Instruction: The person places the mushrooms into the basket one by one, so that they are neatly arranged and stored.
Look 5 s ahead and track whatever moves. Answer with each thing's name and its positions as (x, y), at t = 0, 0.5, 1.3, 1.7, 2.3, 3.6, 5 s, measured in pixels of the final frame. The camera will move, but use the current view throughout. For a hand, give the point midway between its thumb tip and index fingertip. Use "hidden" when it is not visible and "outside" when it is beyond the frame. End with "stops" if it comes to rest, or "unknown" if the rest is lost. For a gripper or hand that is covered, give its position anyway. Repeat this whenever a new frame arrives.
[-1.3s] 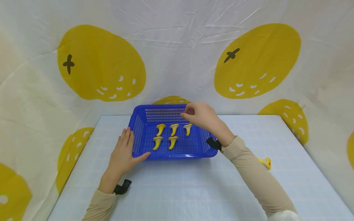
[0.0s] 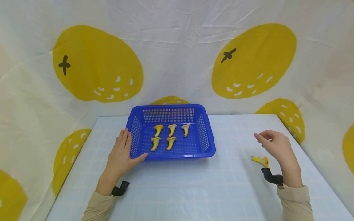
yellow toy mushroom: (261, 161) (259, 162) (258, 164) (258, 163) (259, 163) (241, 143) (213, 125)
right hand: (257, 137) (267, 161) (263, 163) (264, 162) (263, 161) (242, 141) (213, 121)

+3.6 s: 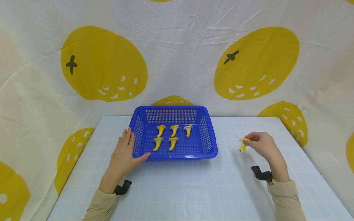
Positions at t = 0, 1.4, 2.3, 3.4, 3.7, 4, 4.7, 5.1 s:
yellow toy mushroom: (243, 144) (215, 125) (195, 126) (188, 142) stops
right hand: (245, 142) (215, 122) (194, 123) (186, 136) stops

